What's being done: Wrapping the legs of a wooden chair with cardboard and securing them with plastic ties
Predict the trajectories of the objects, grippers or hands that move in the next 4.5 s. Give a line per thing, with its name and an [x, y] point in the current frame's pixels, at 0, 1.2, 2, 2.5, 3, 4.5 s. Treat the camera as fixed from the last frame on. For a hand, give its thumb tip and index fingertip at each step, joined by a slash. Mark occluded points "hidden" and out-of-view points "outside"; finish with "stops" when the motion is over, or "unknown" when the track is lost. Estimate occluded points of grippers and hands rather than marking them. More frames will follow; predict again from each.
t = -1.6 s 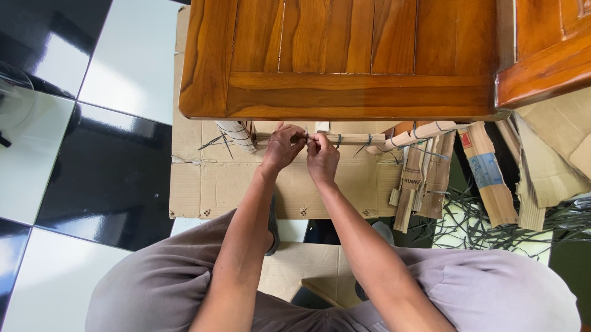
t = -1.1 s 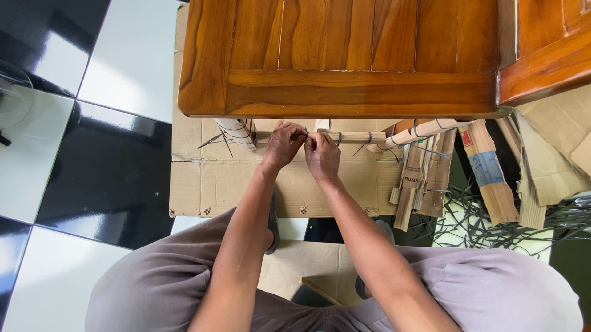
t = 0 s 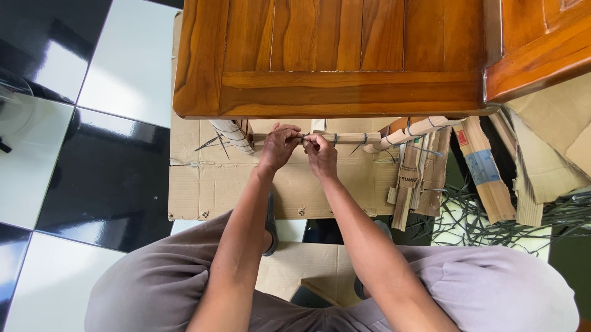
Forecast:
left hand: [300, 140]/[302, 136] [299, 139]/[301, 138] [307, 148]/[300, 129] [350, 189]/[352, 183] [383, 221]/[384, 220] [387, 231]/[386, 230]
right hand: [303, 143]/[302, 139] [306, 153]/[305, 154] [317, 173]/[318, 172] [363, 187]/[361, 187] [416, 221]/[415, 219] [456, 253]/[463, 247]

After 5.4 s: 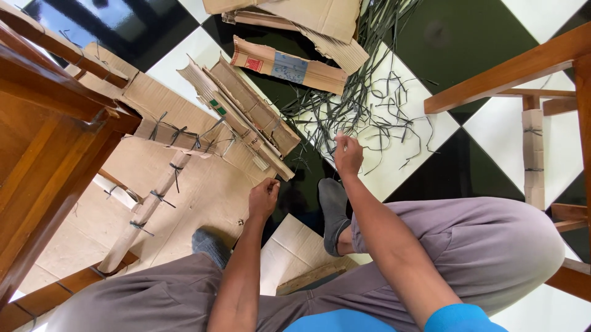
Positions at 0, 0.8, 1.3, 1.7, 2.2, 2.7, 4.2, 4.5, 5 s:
black plastic tie: hidden [350, 131] [273, 149] [243, 165] [166, 204] [134, 238] [138, 247] [136, 243] [133, 244]
left hand: [277, 186]/[278, 185] [283, 184]/[284, 182] [272, 154]/[272, 149] [238, 162]/[239, 162] [165, 200]/[168, 203] [135, 234]/[138, 235] [99, 238]/[96, 235] [112, 223]/[116, 226] [112, 234]/[112, 232]
right hand: [340, 136]/[335, 139] [346, 132]/[347, 128] [283, 157]/[277, 146] [253, 176]/[251, 174] [214, 179]/[215, 180] [147, 235]/[153, 238] [128, 235]/[138, 239] [117, 235]/[119, 233] [112, 239]/[118, 238]

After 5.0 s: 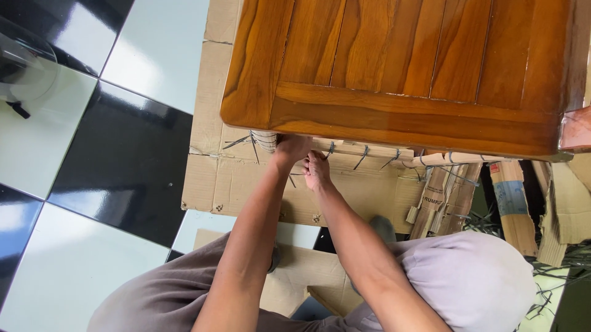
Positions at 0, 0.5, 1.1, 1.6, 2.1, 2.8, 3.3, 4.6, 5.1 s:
black plastic tie: [304, 164] [305, 164] [308, 162] [308, 155] [310, 156] [309, 158] [309, 158] [297, 143] [299, 138]
left hand: [305, 143]/[301, 140] [316, 142]/[305, 148] [305, 138]/[301, 140] [310, 137]/[307, 139] [305, 129]/[298, 138] [318, 138]/[313, 137] [315, 138]/[312, 133] [294, 150]/[294, 150] [300, 155]/[299, 154]
right hand: [305, 148]/[309, 153] [307, 145]/[312, 150] [311, 149]/[316, 153] [308, 150]/[311, 147] [308, 154]/[312, 149] [307, 154]/[310, 149] [307, 155]/[308, 147] [300, 140]/[300, 144] [310, 124]/[306, 126]

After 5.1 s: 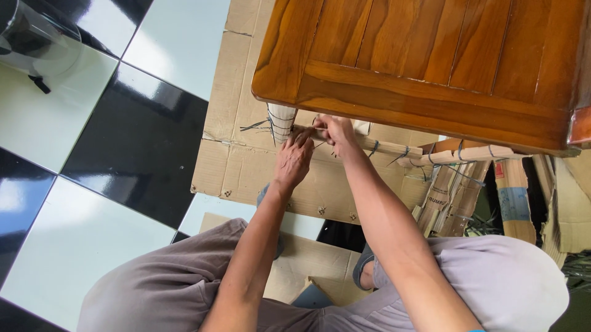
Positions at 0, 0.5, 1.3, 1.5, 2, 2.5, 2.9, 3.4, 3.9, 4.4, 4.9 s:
black plastic tie: [312, 132] [316, 145] [312, 141] [309, 137] [311, 142] stops
left hand: [312, 149]/[311, 147] [315, 148]/[315, 142] [316, 149]/[313, 148] [312, 150]/[313, 149] [309, 154]/[310, 154] [313, 159]/[314, 157] [306, 161]/[306, 158] [306, 146]/[304, 148] [306, 140]/[311, 148] [299, 139]/[312, 142] [305, 154]/[310, 145]
right hand: [324, 119]/[319, 121] [322, 146]/[318, 151] [312, 143]/[308, 144] [311, 150]/[307, 153] [308, 164]/[303, 165] [311, 144]/[312, 143] [310, 146]/[311, 145] [310, 152]/[308, 146] [312, 149]/[309, 151] stops

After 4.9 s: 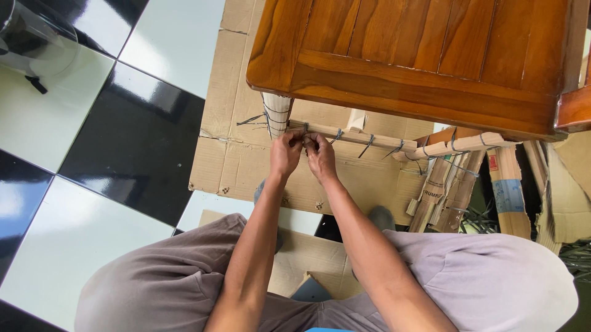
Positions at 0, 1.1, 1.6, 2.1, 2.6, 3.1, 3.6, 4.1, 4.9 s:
left hand: [299, 143]/[304, 134] [304, 131]/[304, 135] [309, 145]/[308, 144] [300, 150]/[303, 144] [299, 141]/[299, 141] stops
right hand: [307, 137]/[304, 139] [303, 152]/[304, 154] [314, 147]/[309, 147] [306, 135]/[307, 135] [305, 139]/[301, 135] [306, 138]/[306, 136] [310, 135]/[313, 134] [307, 137]/[307, 135] [308, 139]/[308, 136]

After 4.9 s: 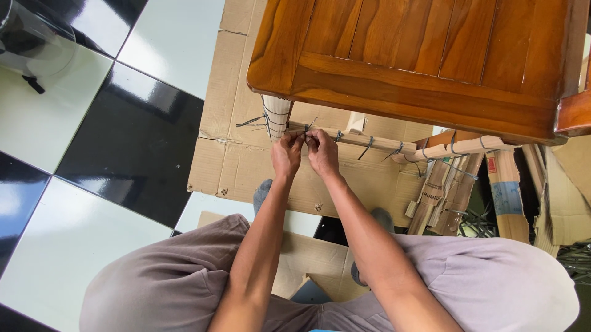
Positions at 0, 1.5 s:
left hand: [302, 138]/[301, 137] [278, 137]/[277, 132]
right hand: [307, 138]/[307, 135] [333, 145]/[335, 143]

